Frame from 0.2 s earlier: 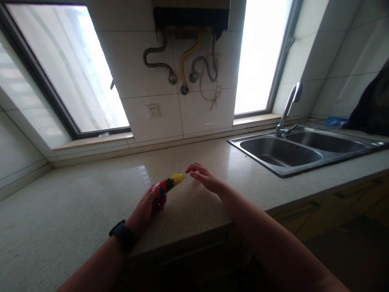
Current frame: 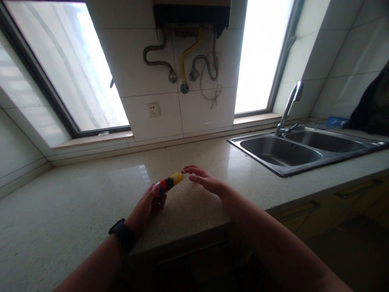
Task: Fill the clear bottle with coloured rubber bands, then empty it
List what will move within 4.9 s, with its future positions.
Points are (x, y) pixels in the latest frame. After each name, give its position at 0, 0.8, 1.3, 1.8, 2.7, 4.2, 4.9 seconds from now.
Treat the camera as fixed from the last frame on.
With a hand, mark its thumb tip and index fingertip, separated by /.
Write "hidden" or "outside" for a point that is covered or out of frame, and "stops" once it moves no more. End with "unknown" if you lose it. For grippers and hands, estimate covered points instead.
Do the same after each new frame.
clear bottle with pink end: (168, 183) (170, 184) (169, 183) (184, 166) (187, 157) (191, 150) (194, 150)
bunch of yellow rubber bands: (176, 178) (178, 179) (175, 177) (179, 172) (184, 165) (186, 156) (186, 158)
left hand: (159, 185)/(164, 186) (160, 185)/(165, 187) (169, 192)/(165, 182) (170, 195)/(166, 179) (168, 196)/(169, 188) (185, 160)/(184, 163) (185, 164)/(183, 167)
right hand: (189, 178)/(182, 174) (186, 179)/(185, 177) (179, 191)/(171, 176) (182, 175)/(183, 166) (183, 162)/(188, 155) (190, 153)/(191, 148) (192, 151)/(196, 147)

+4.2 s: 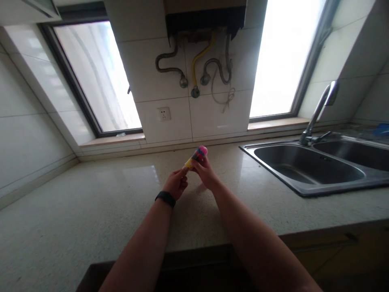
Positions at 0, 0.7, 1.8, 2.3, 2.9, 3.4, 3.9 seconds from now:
left hand: (188, 168)/(188, 171) (189, 172)/(187, 174) (193, 175)/(189, 178) (190, 171)/(189, 163) (194, 180)/(191, 165) (193, 173)/(192, 170) (194, 173)/(191, 171)

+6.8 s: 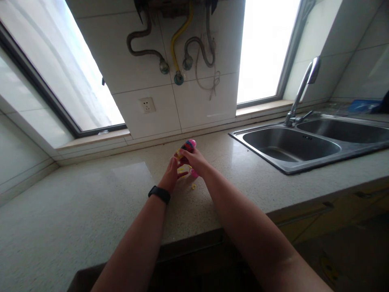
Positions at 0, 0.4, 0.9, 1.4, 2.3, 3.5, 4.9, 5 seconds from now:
left hand: (175, 156)/(182, 153) (180, 158)/(182, 153) (178, 159)/(179, 154) (184, 164)/(182, 155) (183, 163)/(180, 157) (185, 168)/(185, 155) (183, 162)/(182, 159) (183, 163)/(182, 159)
right hand: (179, 151)/(181, 153) (179, 151)/(181, 153) (182, 148)/(183, 151) (184, 147)/(185, 150) (186, 147)/(188, 149) (178, 152)/(181, 154) (184, 148)/(185, 151) (184, 148)/(185, 151)

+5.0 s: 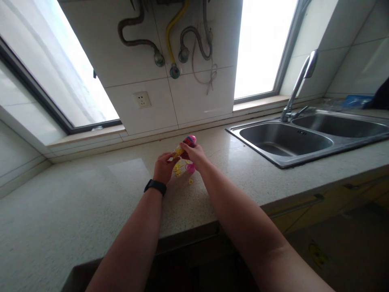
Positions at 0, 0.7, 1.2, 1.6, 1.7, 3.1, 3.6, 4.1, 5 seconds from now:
bunch of yellow rubber bands: (179, 152) (180, 152) (179, 154) (181, 159) (180, 161) (180, 169) stops
left hand: (179, 158)/(178, 155) (179, 160)/(178, 156) (178, 160)/(177, 159) (179, 163)/(178, 162) (180, 165)/(178, 164) (185, 165)/(177, 147) (180, 163)/(176, 149) (177, 162)/(178, 151) (178, 160)/(177, 152)

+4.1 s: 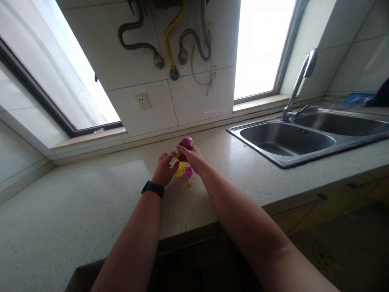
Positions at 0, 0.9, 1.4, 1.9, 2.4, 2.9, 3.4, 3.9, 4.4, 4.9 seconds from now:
clear bottle with pink end: (182, 148) (186, 147) (182, 147) (180, 149) (181, 148) (184, 148) (184, 148) (185, 148) (185, 148) (190, 145)
right hand: (177, 146)/(178, 149) (181, 143)/(183, 147) (176, 145)/(177, 148) (173, 149)/(175, 151) (176, 147)/(178, 150) (179, 146)/(181, 149) (180, 145)/(181, 149) (180, 145)/(181, 149) (180, 146)/(182, 150) (185, 144)/(188, 146)

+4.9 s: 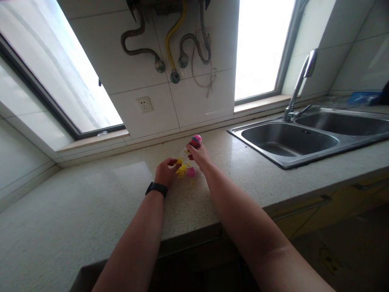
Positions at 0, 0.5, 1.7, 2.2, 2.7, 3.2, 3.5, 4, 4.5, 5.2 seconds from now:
clear bottle with pink end: (191, 147) (191, 146) (155, 151) (154, 154) (161, 152) (162, 153) (159, 152) (159, 151) (163, 152) (161, 153)
bunch of yellow rubber bands: (182, 169) (174, 171) stops
left hand: (181, 165)/(178, 162) (179, 165)/(179, 160) (160, 153)/(158, 149) (156, 151)/(145, 149) (154, 150)/(152, 148) (155, 151)/(152, 149) (150, 151)/(148, 149) (151, 150)/(148, 148) stops
right hand: (186, 145)/(189, 147) (186, 146)/(189, 147) (174, 171)/(164, 166) (177, 167)/(166, 156) (176, 166)/(167, 149) (176, 168)/(167, 150) (177, 168)/(166, 152) (170, 171)/(163, 147) (170, 174)/(167, 150) (169, 167)/(163, 159)

